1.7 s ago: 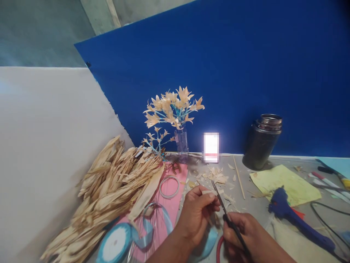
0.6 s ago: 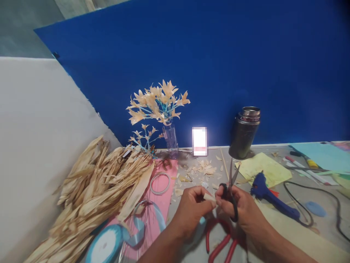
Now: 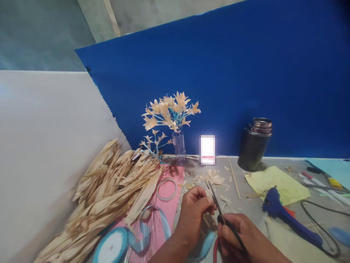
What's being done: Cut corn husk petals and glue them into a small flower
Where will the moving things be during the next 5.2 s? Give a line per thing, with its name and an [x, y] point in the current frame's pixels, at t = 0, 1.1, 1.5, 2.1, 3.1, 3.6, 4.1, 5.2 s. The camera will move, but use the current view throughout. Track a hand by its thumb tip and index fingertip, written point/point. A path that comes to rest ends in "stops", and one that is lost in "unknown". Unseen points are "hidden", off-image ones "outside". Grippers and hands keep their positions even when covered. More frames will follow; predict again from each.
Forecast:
black-handled scissors: [224, 212] [221, 217] [221, 218] [221, 216] [244, 200] [223, 221] [223, 222] [222, 226]
small corn husk petal: [209, 196] [209, 195] [209, 195] [209, 194] [222, 211] [207, 196] [206, 196] [204, 197]
left hand: [213, 201]/[208, 204] [213, 201]/[209, 204] [212, 200]/[207, 203] [213, 199]/[208, 202] [222, 208]/[216, 209] [204, 193]/[200, 195] stops

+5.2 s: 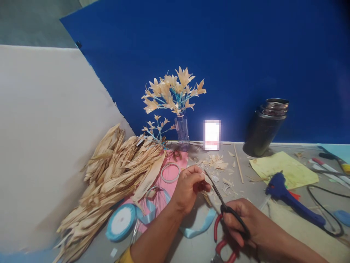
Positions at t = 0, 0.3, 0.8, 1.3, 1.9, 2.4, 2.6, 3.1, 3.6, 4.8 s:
black-handled scissors: [224, 205] [233, 190] [249, 181] [248, 183] [226, 197] [225, 196] [226, 196] [226, 197] [237, 189] [259, 174]
small corn husk petal: [207, 179] [213, 181] [226, 190] [231, 193] [218, 180] [218, 180] [218, 179] [217, 179] [219, 180] [230, 200]
left hand: [206, 176]/[202, 177] [212, 180]/[207, 178] [224, 194]/[219, 191] [236, 197]/[228, 199] [221, 181]/[213, 184] [222, 183]/[214, 186] [222, 184]/[214, 187] [222, 183]/[213, 186] [223, 185]/[216, 187] [234, 200]/[225, 201]
right hand: [218, 216]/[239, 242] [220, 201]/[225, 204] [231, 187]/[234, 185] [228, 192]/[233, 187] [217, 204]/[226, 223] [215, 207]/[226, 222] [217, 206]/[227, 222] [220, 203]/[228, 223] [224, 194]/[230, 204] [250, 187]/[245, 187]

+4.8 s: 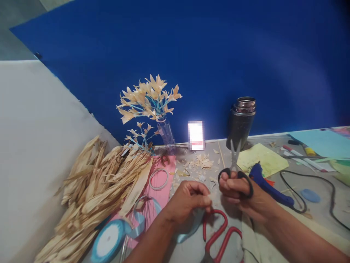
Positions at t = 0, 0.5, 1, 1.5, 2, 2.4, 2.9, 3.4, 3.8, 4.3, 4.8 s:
black-handled scissors: [234, 170] [233, 163] [236, 166] [236, 168] [218, 180] [216, 185] [210, 195] [211, 196] [213, 195] [214, 201] [214, 202]
small corn husk petal: [211, 199] [203, 163] hidden hidden hidden hidden hidden hidden hidden hidden hidden
small corn husk petal: hidden hidden [217, 177] [219, 172] [208, 166] [205, 169] [199, 178] [199, 181] [197, 183] [194, 180] [192, 181]
left hand: [213, 199]/[208, 200] [207, 160]/[203, 163] [218, 170]/[215, 175] [222, 174]/[216, 173] [209, 169]/[205, 169] [205, 173]/[204, 170] [201, 182]/[197, 181] [202, 184]/[197, 183] [198, 184]/[194, 183] [198, 184]/[190, 174] [196, 186]/[189, 175]
right hand: [227, 184]/[225, 184] [222, 171]/[226, 176] [221, 173]/[226, 171] [219, 175]/[225, 172] [215, 184]/[216, 199] [208, 197]/[221, 209] [206, 206]/[217, 220] [207, 203]/[219, 221] [213, 203]/[218, 218] [215, 214]/[226, 229] [209, 217]/[229, 231]

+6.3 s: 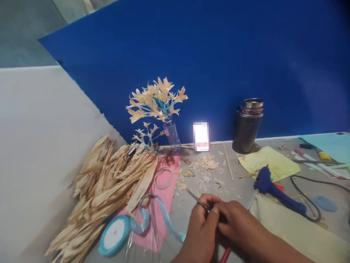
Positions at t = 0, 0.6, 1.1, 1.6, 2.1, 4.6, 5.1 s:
black-handled scissors: [209, 210] [211, 196] [206, 218] [206, 222] [202, 224] stops
left hand: [220, 210]/[220, 205] [208, 234]/[210, 232] [178, 186]/[181, 188] [196, 187]/[205, 182] [204, 195]/[209, 194] [182, 162]/[186, 164] [188, 165]/[191, 167]
right hand: [218, 226]/[210, 227] [214, 203]/[212, 200] [213, 220]/[215, 223] [211, 204]/[220, 216] [230, 170]/[236, 189] [218, 184]/[229, 200] [216, 189]/[230, 203]

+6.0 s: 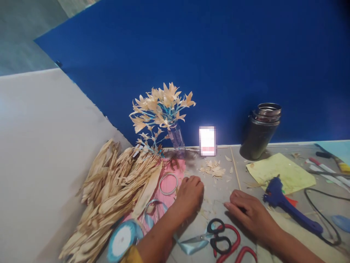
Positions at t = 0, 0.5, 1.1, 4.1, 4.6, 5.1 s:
pale green corn husk strip: outside outside outside outside outside [341, 206]
left hand: [200, 193]/[204, 191] [182, 193]/[184, 198] [184, 210]/[185, 213] unknown
right hand: [225, 202]/[240, 217] [225, 204]/[240, 217] [220, 239]/[217, 240] unknown

